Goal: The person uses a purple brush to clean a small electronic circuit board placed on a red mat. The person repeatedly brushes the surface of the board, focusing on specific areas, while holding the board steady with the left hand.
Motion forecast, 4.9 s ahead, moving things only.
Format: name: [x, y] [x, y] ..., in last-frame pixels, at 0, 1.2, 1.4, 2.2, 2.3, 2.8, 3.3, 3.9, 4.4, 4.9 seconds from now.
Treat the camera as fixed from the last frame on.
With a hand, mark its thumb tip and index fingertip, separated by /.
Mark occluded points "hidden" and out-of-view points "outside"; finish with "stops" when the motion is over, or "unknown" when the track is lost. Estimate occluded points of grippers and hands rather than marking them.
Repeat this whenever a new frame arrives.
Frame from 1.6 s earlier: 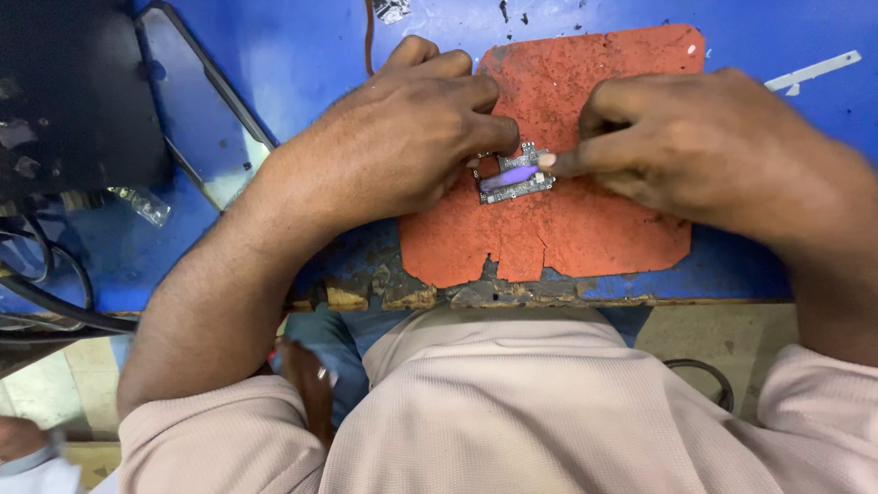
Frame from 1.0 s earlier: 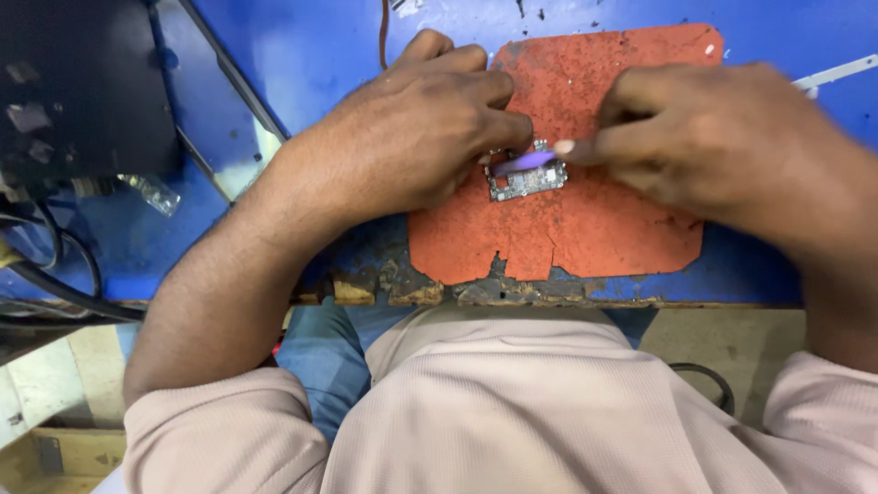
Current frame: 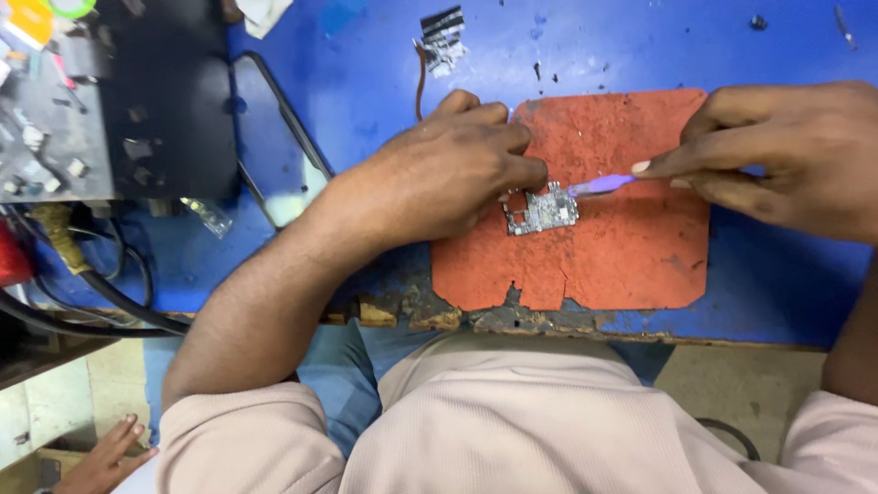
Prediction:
purple brush: [653, 172] [616, 163] [613, 166] [606, 149] [600, 154] [633, 123] [595, 159] [608, 149] [632, 133] [607, 148]
small circuit board: [540, 210] [550, 213] [551, 212] [551, 203] [553, 200] stops
left hand: [501, 193]/[536, 183] [506, 216]/[530, 182] [504, 215]/[533, 180] [506, 198]/[531, 174] [507, 201]/[533, 172] [514, 198]/[541, 165] stops
right hand: [679, 188]/[644, 165] [653, 149]/[637, 145] [665, 149]/[638, 154] [638, 140]/[625, 153] [637, 146]/[616, 154] [658, 119]/[642, 118] [621, 157]/[617, 153] [633, 152]/[628, 148] [640, 129]/[636, 129] [631, 148]/[618, 138]

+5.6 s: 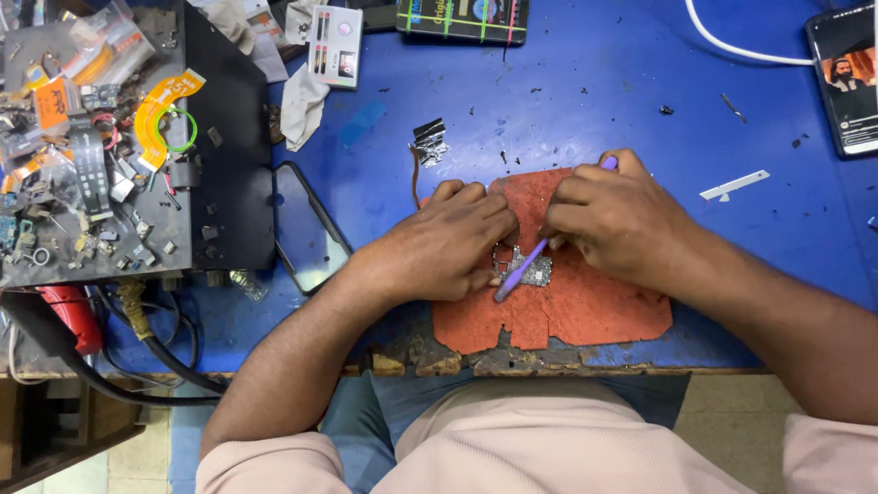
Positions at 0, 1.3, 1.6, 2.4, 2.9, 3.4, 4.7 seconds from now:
purple brush: [549, 237] [551, 242] [557, 241] [590, 212] [564, 250] [576, 221] [569, 215]
left hand: [487, 275]/[504, 244] [489, 278]/[504, 243] [485, 280]/[502, 245] [486, 285]/[503, 249] [486, 280]/[503, 250] [486, 289]/[503, 247] [485, 297]/[494, 257]
right hand: [562, 236]/[558, 233] [571, 237]/[565, 236] [586, 236]/[575, 237] [603, 203]/[596, 205] [593, 247]/[585, 248] [583, 220]/[581, 212] [581, 214]/[576, 218]

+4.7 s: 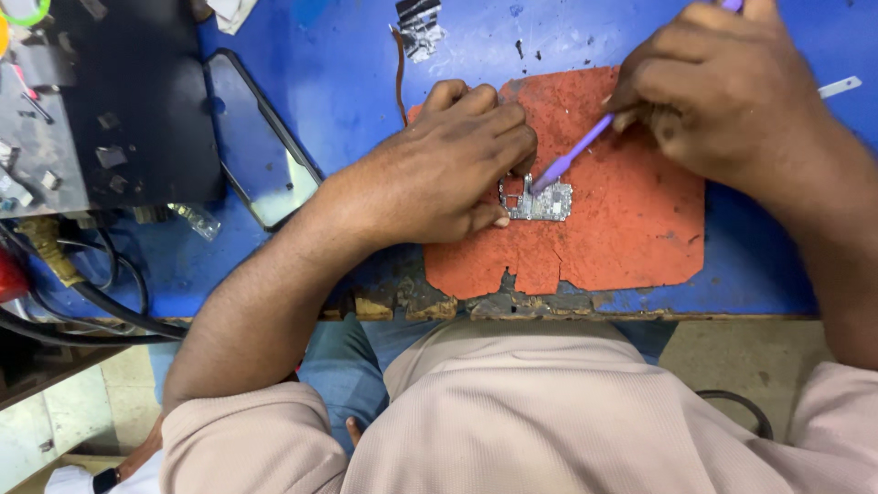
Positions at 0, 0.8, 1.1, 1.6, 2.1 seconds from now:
purple brush: [612, 117] [572, 174] [573, 173] [607, 134] [579, 166]
left hand: [497, 223]/[512, 173] [494, 204]/[516, 169] stops
right hand: [627, 116]/[623, 121] [620, 154]/[607, 169] [623, 146]/[608, 158] [618, 132]/[611, 136] [618, 144]/[610, 160]

